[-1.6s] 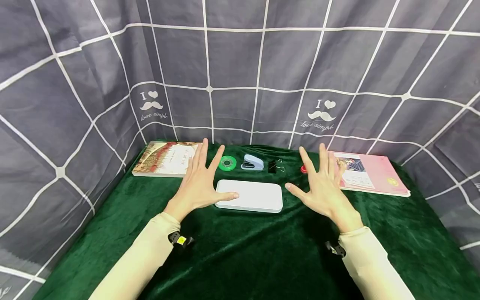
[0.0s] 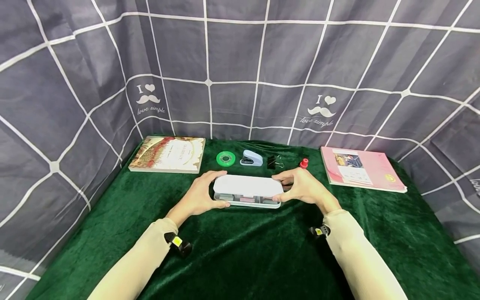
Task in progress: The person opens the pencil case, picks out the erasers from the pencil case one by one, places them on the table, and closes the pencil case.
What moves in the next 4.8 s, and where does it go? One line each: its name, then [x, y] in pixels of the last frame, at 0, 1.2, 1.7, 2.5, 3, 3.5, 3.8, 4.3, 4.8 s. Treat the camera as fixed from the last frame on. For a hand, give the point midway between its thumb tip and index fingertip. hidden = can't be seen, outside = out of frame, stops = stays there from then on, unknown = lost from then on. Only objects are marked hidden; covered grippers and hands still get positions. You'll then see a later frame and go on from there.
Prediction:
light gray eraser: hidden [269, 183] [270, 184] [333, 200] stops
black eraser: hidden hidden [270, 187] [270, 187] [270, 187] [269, 186] [269, 187] [283, 184] [342, 204]
right hand: [275, 188] [273, 187] [275, 186] [334, 202] [309, 191] [272, 184] [272, 186] [283, 186] [340, 206]

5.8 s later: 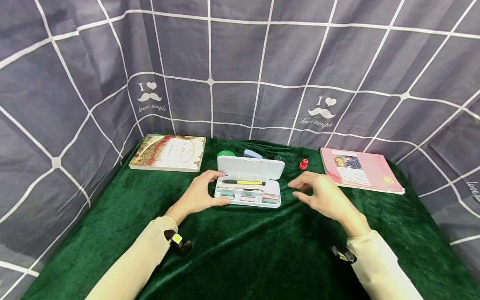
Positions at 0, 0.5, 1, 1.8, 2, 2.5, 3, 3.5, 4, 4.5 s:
salmon pink eraser: [270, 197] [269, 196] [269, 195] [310, 188] [307, 197] stops
blue rounded eraser: [269, 201] [269, 201] [269, 201] [269, 201] [269, 201] [269, 201] [269, 201] [269, 200] [302, 189] [308, 212]
right hand: [294, 191] [267, 198] [270, 198] [312, 190] [308, 198] [304, 188] [274, 194] [272, 200] [302, 192] [311, 214]

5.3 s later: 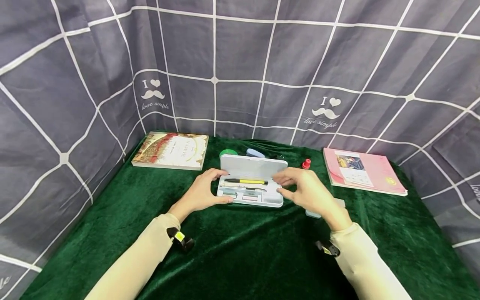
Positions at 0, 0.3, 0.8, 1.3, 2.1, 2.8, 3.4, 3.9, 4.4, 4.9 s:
blue-gray rectangular eraser: [251, 193] [251, 193] [251, 193] [297, 190] [347, 239] stops
pale pink eraser: [250, 198] [250, 198] [250, 198] [250, 198] [250, 198] [250, 198] [250, 198] [250, 197] [265, 188] [326, 204]
right hand: [277, 185] [256, 190] [251, 194] [299, 191] [349, 244] [313, 204] [254, 192] [248, 200] [263, 190] [323, 207]

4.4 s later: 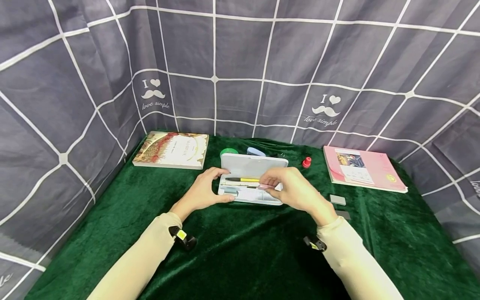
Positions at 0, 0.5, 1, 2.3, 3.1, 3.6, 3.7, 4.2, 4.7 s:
pale pink eraser: [265, 187] [327, 202] [355, 250] [355, 260] stops
blue-gray rounded eraser: [231, 191] [231, 191] [231, 191] [231, 191] [230, 191] [231, 190] [233, 190] [281, 185] [325, 214]
right hand: [264, 189] [323, 205] [357, 256] [312, 186] [231, 188] [232, 190] [235, 188] [284, 185] [326, 216]

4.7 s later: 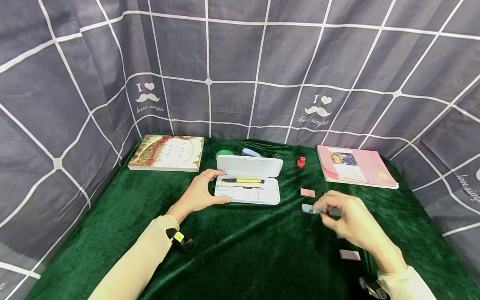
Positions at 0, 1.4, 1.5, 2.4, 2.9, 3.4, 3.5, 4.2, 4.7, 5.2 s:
blue-gray rounded eraser: [319, 211] [317, 230] stops
pale green eraser: hidden hidden hidden [227, 197] [239, 185] [292, 186] [303, 190] [322, 248] stops
right hand: [320, 213] [285, 187] [272, 183] [227, 197] [242, 185] [295, 187] [304, 192] [325, 252] [326, 227] [297, 171]

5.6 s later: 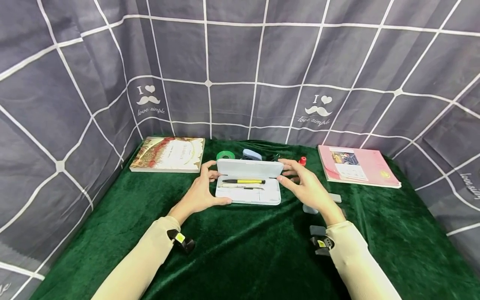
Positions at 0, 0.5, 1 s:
right hand: [281, 169] [276, 186] [276, 188]

